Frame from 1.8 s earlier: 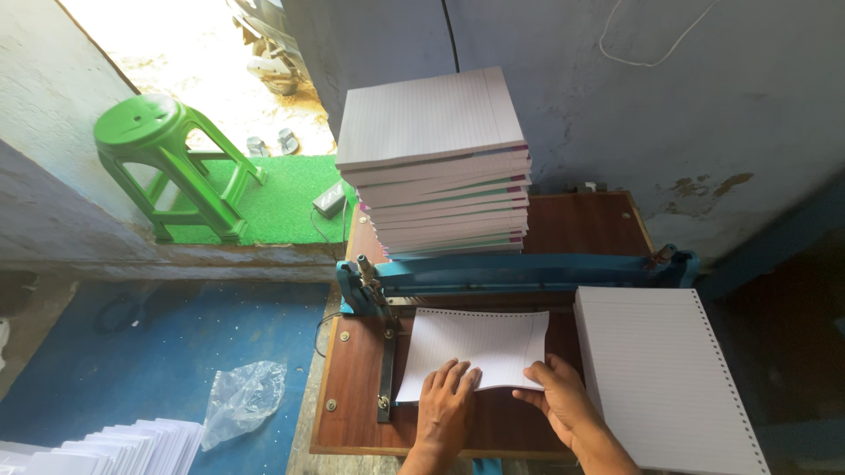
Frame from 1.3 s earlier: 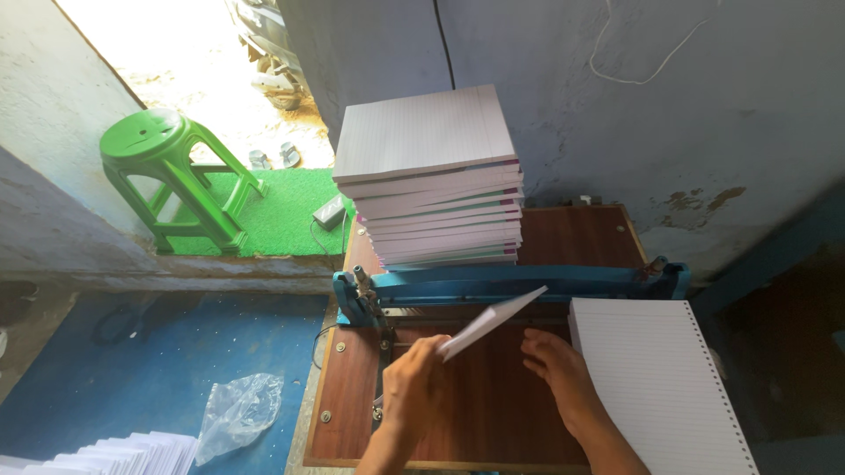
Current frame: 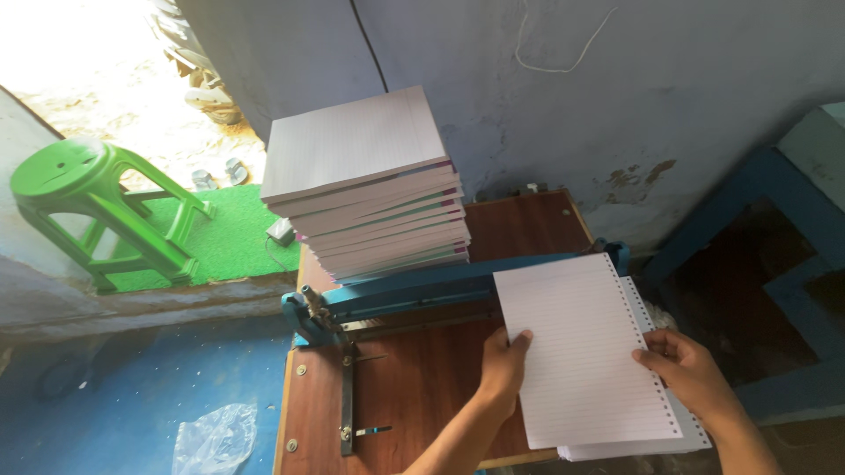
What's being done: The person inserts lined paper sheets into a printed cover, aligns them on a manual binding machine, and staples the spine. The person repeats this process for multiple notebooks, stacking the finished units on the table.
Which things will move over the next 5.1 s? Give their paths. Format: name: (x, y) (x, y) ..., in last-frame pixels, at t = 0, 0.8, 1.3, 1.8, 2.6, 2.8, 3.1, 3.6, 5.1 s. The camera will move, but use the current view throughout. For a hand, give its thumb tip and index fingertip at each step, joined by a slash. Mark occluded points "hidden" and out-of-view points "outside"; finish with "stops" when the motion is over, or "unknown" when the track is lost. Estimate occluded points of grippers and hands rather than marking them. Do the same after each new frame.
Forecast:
bunch of punched lined sheets: (585, 351) (619, 370) (619, 367) (618, 370) (603, 366) stops
left hand: (527, 335)/(533, 338) (561, 348)/(555, 351) (563, 352)/(544, 333) (593, 376)/(533, 340) (450, 270)/(444, 254) (395, 232)/(390, 219) (342, 196)/(339, 186) (351, 178)/(351, 172) (377, 163)/(375, 164)
right hand: (634, 354)/(639, 349) (666, 373)/(677, 369) (667, 375)/(681, 363) (660, 364)/(667, 371) (567, 237)/(575, 214) (489, 203)/(495, 183) (424, 175)/(425, 159) (405, 172)/(409, 166) (395, 152)/(398, 151)

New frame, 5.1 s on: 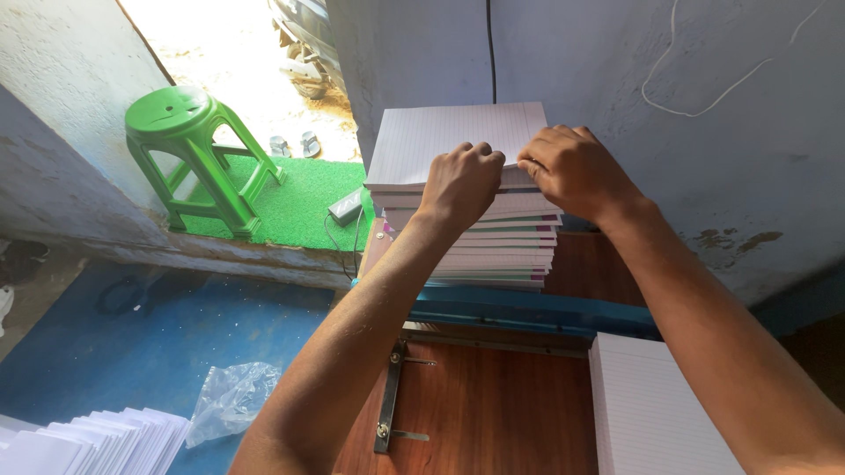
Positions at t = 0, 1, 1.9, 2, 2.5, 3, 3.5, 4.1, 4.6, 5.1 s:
bunch of lined paper sheets: (459, 142) (467, 127) (515, 175) (518, 218) (499, 378) (491, 397) (492, 394) (494, 394) (489, 397) (482, 396)
left hand: (495, 171)/(491, 171) (387, 151)/(378, 144) (390, 146)/(386, 139) (394, 193)/(390, 198) (414, 372)/(417, 366) (416, 400)/(419, 384) (416, 392)/(422, 388) (416, 391)/(420, 387) (416, 386)/(418, 385) (411, 404)/(415, 396)
right hand: (521, 164)/(523, 163) (550, 131)/(552, 124) (657, 154)/(662, 139) (652, 197)/(656, 184) (579, 377)/(576, 373) (570, 410)/(564, 392) (574, 404)/(560, 395) (578, 405)/(574, 393) (592, 403)/(581, 402) (572, 426)/(564, 425)

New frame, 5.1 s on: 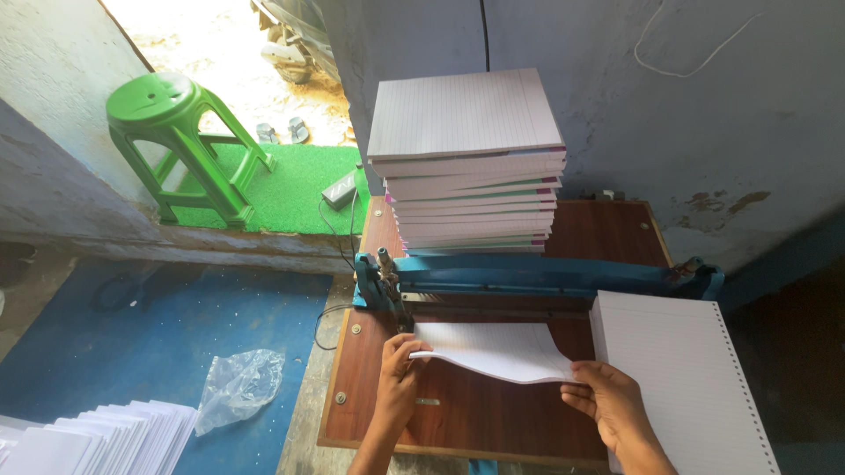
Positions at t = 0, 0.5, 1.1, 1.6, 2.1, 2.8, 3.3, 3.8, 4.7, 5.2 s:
bunch of lined paper sheets: (491, 351) (485, 354) (481, 347) stops
left hand: (424, 359)/(428, 351) (421, 367)/(430, 359) (414, 373)/(401, 340) (433, 390)/(425, 385) (430, 384)/(431, 381) (432, 381)/(432, 380) (431, 382)/(434, 380) (427, 380)/(430, 380) (430, 388)/(425, 374) (431, 388)/(423, 376)
right hand: (579, 369)/(572, 369) (563, 379)/(559, 384) (553, 373)/(548, 374) (551, 374)/(555, 364) (549, 381)/(550, 371) (524, 390)/(545, 368) (527, 395)/(543, 362) (527, 393)/(540, 367) stops

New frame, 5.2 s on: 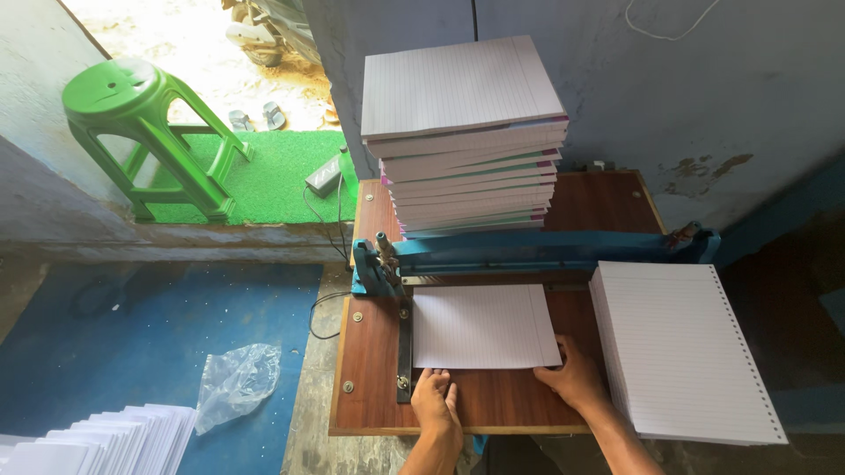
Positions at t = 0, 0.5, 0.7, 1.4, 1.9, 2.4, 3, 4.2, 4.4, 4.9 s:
bunch of lined paper sheets: (483, 326) (482, 325) (480, 323) (480, 327) (494, 332) (512, 324) (533, 276) (680, 322) (710, 333) (710, 340)
left hand: (441, 375)/(431, 364) (439, 375)/(434, 361) (438, 373)/(430, 363) (431, 372)/(431, 366) (481, 396)/(474, 381) (503, 368)/(511, 340) (491, 302)/(492, 289) (624, 300)/(610, 294) (640, 302)/(636, 302) (651, 310)/(628, 284)
right hand: (535, 368)/(552, 340) (532, 368)/(551, 338) (533, 366)/(551, 336) (540, 355)/(557, 337) (556, 370)/(550, 370) (567, 341)/(558, 337) (594, 293)/(587, 278) (738, 336)/(734, 331) (760, 343)/(758, 340) (751, 345)/(758, 343)

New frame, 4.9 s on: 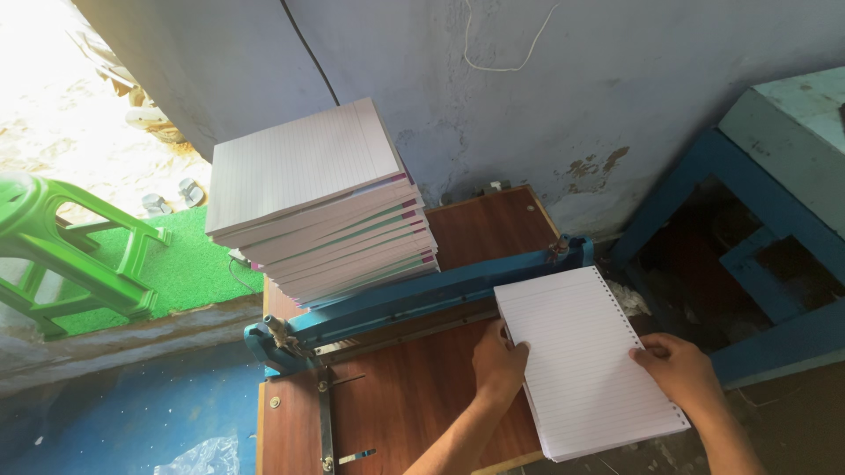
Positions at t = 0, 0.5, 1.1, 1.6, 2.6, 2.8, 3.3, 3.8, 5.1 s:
bunch of lined paper sheets: (590, 360) (586, 359) (584, 361) (566, 362) stops
left hand: (525, 347)/(506, 322) (523, 350)/(506, 323) (541, 339)/(504, 351) (500, 333)/(481, 336) (185, 268)/(171, 235) (187, 263)/(176, 228) (202, 245)/(218, 228) (240, 231)/(253, 227) (300, 192)/(301, 188)
right hand: (632, 353)/(642, 348) (629, 355)/(641, 347) (614, 323)/(626, 339) (616, 306)/(637, 303) (376, 188)/(372, 170) (362, 189)/(356, 173) (367, 188)/(366, 181) (369, 189)/(372, 181) (368, 188)/(361, 166)

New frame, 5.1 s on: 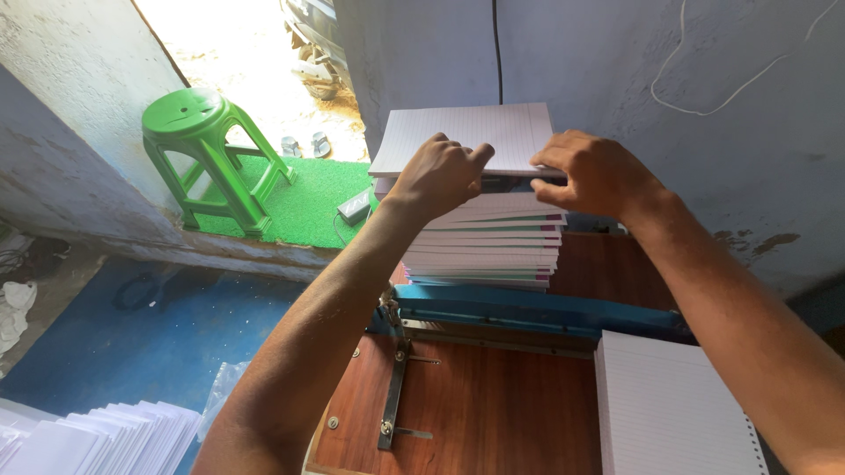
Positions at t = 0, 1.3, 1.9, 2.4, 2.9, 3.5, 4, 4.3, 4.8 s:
lined sheets with printed cover: (465, 139) (482, 110) (509, 197) (504, 370) (490, 395) (489, 390) (493, 388) (494, 387) (492, 381)
left hand: (470, 168)/(473, 164) (388, 94)/(381, 83) (388, 159)/(383, 143) (422, 361)/(422, 351) (416, 390)/(414, 371) (419, 381)/(415, 372) (423, 377)/(419, 370) (424, 375)/(421, 365) (425, 369)/(422, 364)
right hand: (539, 184)/(540, 161) (580, 81)/(587, 77) (634, 145)/(650, 116) (585, 368)/(589, 356) (577, 400)/(574, 367) (569, 392)/(557, 382) (570, 389)/(559, 382) (571, 384)/(560, 377) (568, 379)/(557, 374)

